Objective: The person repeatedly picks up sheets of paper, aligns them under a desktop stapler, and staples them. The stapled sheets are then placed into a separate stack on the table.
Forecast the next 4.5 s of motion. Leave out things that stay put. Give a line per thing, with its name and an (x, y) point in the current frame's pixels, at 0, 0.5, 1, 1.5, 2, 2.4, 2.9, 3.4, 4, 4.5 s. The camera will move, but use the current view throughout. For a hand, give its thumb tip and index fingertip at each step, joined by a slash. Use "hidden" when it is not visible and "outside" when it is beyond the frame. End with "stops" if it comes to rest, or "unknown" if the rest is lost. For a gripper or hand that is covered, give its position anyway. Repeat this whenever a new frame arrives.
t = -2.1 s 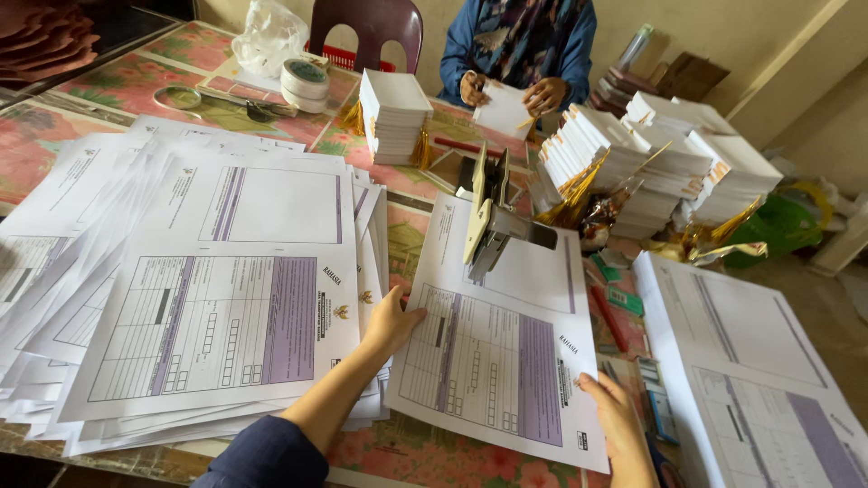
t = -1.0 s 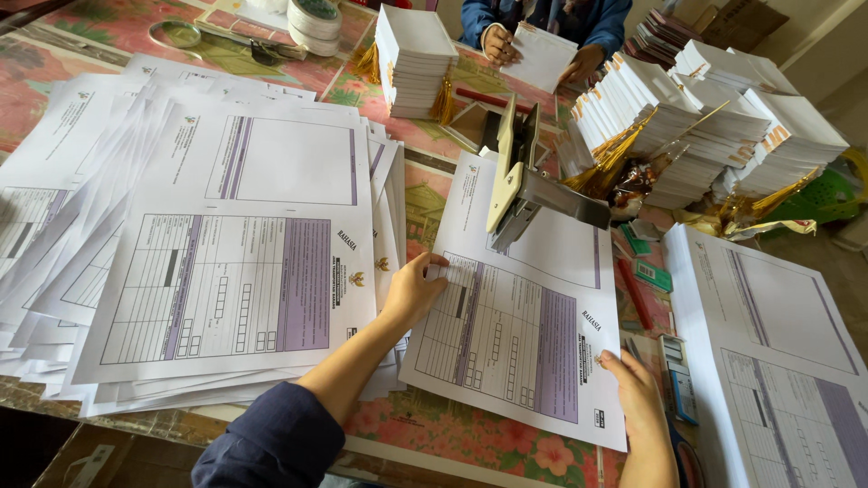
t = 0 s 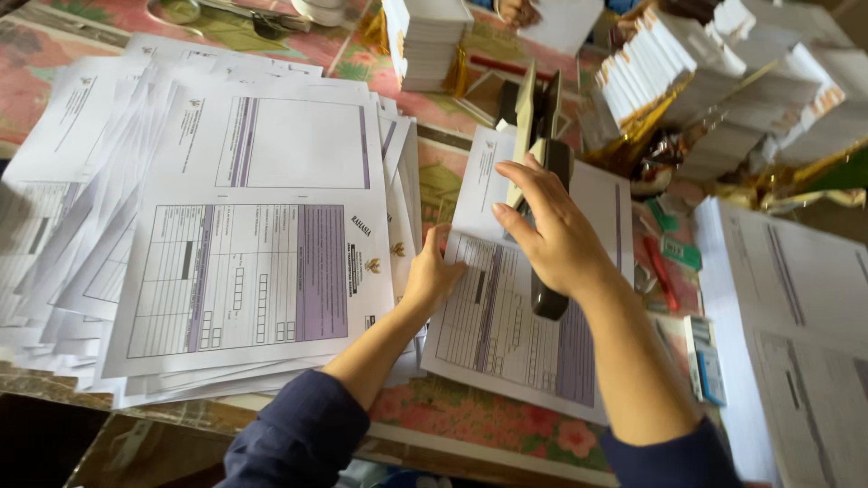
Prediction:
white and purple printed form set: (532, 271) (529, 262) (485, 253) (467, 248) (457, 250) (453, 243) (434, 241) (280, 210) stops
white and purple printed form set: (807, 346) (807, 346) (807, 346) (807, 346) (807, 346) (807, 346) (807, 346) (836, 350) (828, 362) (614, 403)
left hand: (463, 272)/(452, 235) (467, 272)/(477, 256) (404, 254)/(422, 237) (390, 256)/(398, 237) (394, 254)/(403, 234) (392, 248)/(401, 234) (361, 250)/(371, 228) (247, 265)/(235, 233) (361, 299)/(363, 270) (547, 356)/(558, 335)
right hand: (499, 217)/(502, 175) (476, 250)/(470, 235) (609, 46)/(572, 60) (488, 189)/(483, 167) (493, 215)/(489, 188) (460, 255)/(464, 237) (681, 193)/(667, 196) (756, 396)/(770, 396) (772, 411)/(767, 403) (501, 451)/(496, 444)

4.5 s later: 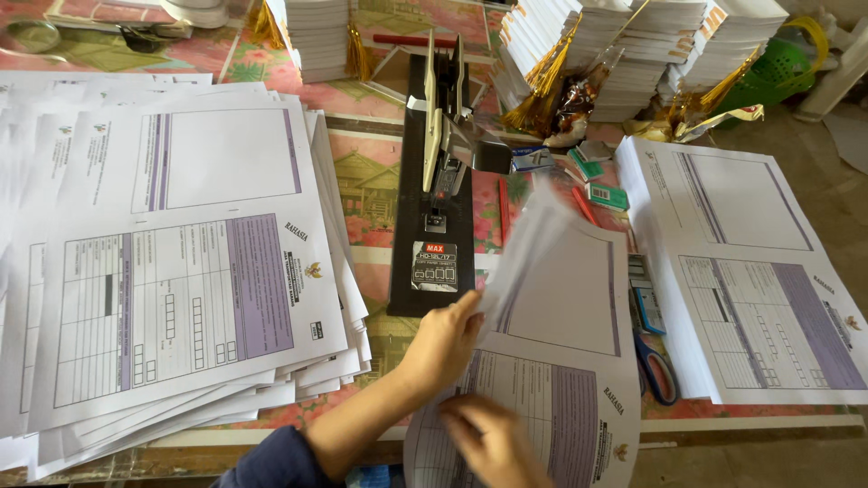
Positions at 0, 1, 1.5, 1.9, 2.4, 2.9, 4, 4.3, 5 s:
white and purple printed form set: (542, 355) (278, 346) (440, 257) (464, 236) (462, 236) (436, 239) (398, 236) (383, 236) (376, 232)
black and cream heavy-duty stapler: (439, 165) (439, 165) (439, 165) (439, 165) (439, 165) (439, 165) (410, 129) (409, 131) (416, 132)
left hand: (478, 324)/(486, 301) (166, 347)/(154, 330) (365, 306)/(350, 259) (391, 283)/(387, 254) (389, 283)/(387, 256) (379, 286)/(385, 262) (332, 277)/(332, 267) (313, 275)/(312, 270) (311, 266)/(311, 256)
right hand: (446, 426)/(441, 420) (421, 324)/(420, 323) (548, 282)/(550, 275) (571, 275)/(572, 271) (569, 275)/(572, 269) (600, 173)/(595, 179) (386, 152)/(381, 139) (386, 163)/(383, 144) (370, 254)/(350, 219)

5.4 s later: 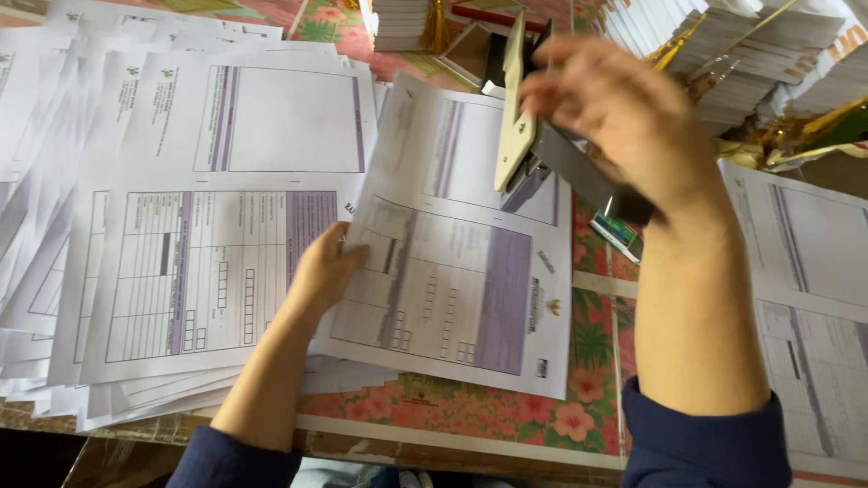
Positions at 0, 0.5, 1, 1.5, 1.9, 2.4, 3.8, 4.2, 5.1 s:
white and purple printed form set: (454, 230) (239, 205) (248, 205) (240, 194) stops
white and purple printed form set: (814, 305) (834, 314) (843, 319) (661, 368) (607, 362) (535, 305) (540, 243) (534, 242) (528, 243)
left hand: (366, 258)/(367, 246) (135, 236)/(129, 236) (263, 300)/(259, 274) (554, 405)/(546, 401) (510, 393)/(524, 388) (440, 334)/(453, 329) (453, 270)/(446, 229) (449, 270)/(450, 238) (454, 267)/(429, 218)
right hand: (582, 73)/(542, 63) (755, 367)/(779, 368) (797, 369)/(793, 374) (568, 414)/(561, 409) (606, 456)/(595, 430) (715, 427)/(653, 405) (633, 330)/(626, 314) (629, 328)/(627, 315) (448, 233)/(471, 187)

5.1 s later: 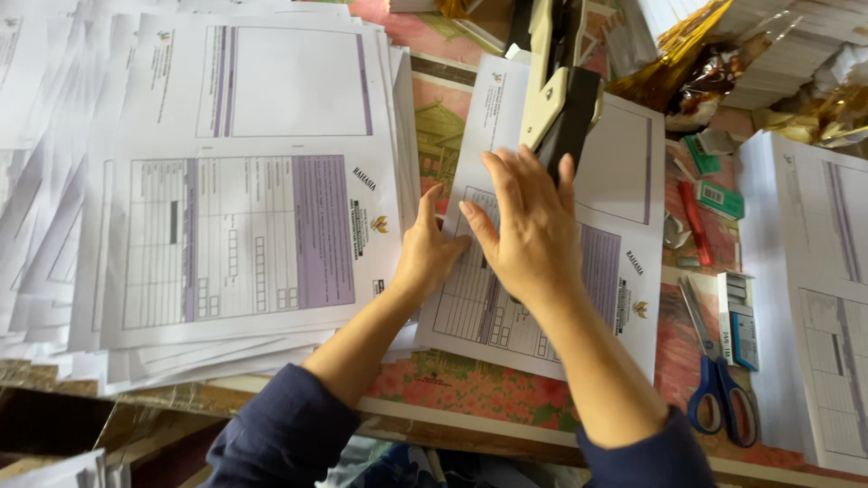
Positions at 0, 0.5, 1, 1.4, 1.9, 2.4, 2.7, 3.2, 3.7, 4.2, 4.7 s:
white and purple printed form set: (549, 224) (550, 226) (543, 218) (543, 222) (551, 220) (543, 224) (491, 212) (478, 206) (478, 203) (477, 204) (471, 202)
left hand: (469, 247)/(444, 195) (461, 252)/(465, 204) (459, 250)/(482, 221) (460, 247)/(479, 217) (467, 247)/(482, 218) (459, 249)/(478, 221) (406, 232)/(419, 207) (389, 223)/(398, 197) stops
right hand: (463, 211)/(489, 161) (541, 70)/(523, 69) (571, 216)/(560, 223) (683, 190)/(685, 219) (489, 196)/(490, 154) outside (637, 226)/(647, 210) (592, 265)/(598, 240) (591, 263)/(594, 239) outside (514, 179)/(518, 110)

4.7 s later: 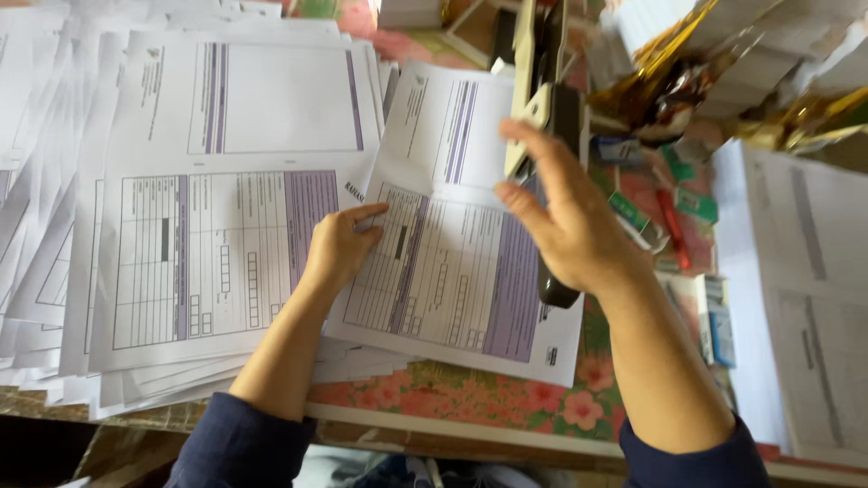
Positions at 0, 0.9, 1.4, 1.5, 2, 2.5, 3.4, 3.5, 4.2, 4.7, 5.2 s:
white and purple printed form set: (461, 217) (468, 222) (467, 222) (469, 220) (459, 226) (461, 223) (227, 176) stops
white and purple printed form set: (814, 291) (814, 291) (814, 291) (814, 291) (814, 291) (814, 291) (845, 310) (843, 311) (846, 317) (859, 319) (839, 323)
black and cream heavy-duty stapler: (547, 115) (533, 104) (533, 104) (533, 104) (530, 105) (614, 181) stops
left hand: (377, 240)/(388, 216) (375, 246)/(387, 218) (377, 242)/(387, 216) (375, 239)/(387, 217) (376, 242)/(389, 219) (368, 240)/(380, 215) (270, 293)/(266, 258) (267, 295)/(263, 261) (268, 290)/(267, 259) (266, 293)/(264, 261) (266, 298)/(262, 266)
right hand: (507, 198)/(510, 134) (706, 76)/(695, 80) (613, 232)/(625, 251) (674, 142)/(684, 156) (450, 239)/(449, 205) (703, 205)/(703, 202) (774, 367)/(784, 372) (780, 367)/(788, 372) (781, 369)/(795, 378) (806, 381)/(796, 378) (829, 381)/(830, 383)

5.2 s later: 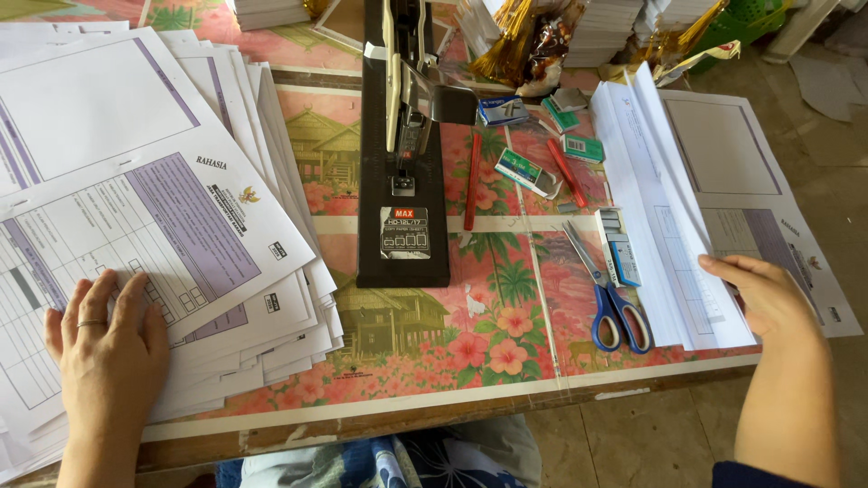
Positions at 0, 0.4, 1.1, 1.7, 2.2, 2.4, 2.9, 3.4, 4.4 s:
white and purple printed form set: (698, 217) (714, 242) (564, 319) (519, 294) (499, 205) (363, 211) (269, 312) (431, 206) (409, 201)
left hand: (154, 319)/(143, 288) (395, 301)/(397, 264) (444, 273)/(458, 251) (371, 223)/(357, 216) (369, 274)/(358, 272) (234, 306)/(227, 316) (172, 358)/(187, 352) (356, 211)/(351, 211) (365, 210)/(352, 209)
right hand: (702, 270)/(706, 272) (639, 294)/(638, 293) (664, 286)/(672, 278) (716, 270)/(738, 234) (602, 303)/(610, 280) (533, 289)/(531, 275) (417, 310)/(406, 307) (533, 234)/(532, 229) (573, 183)/(581, 183)

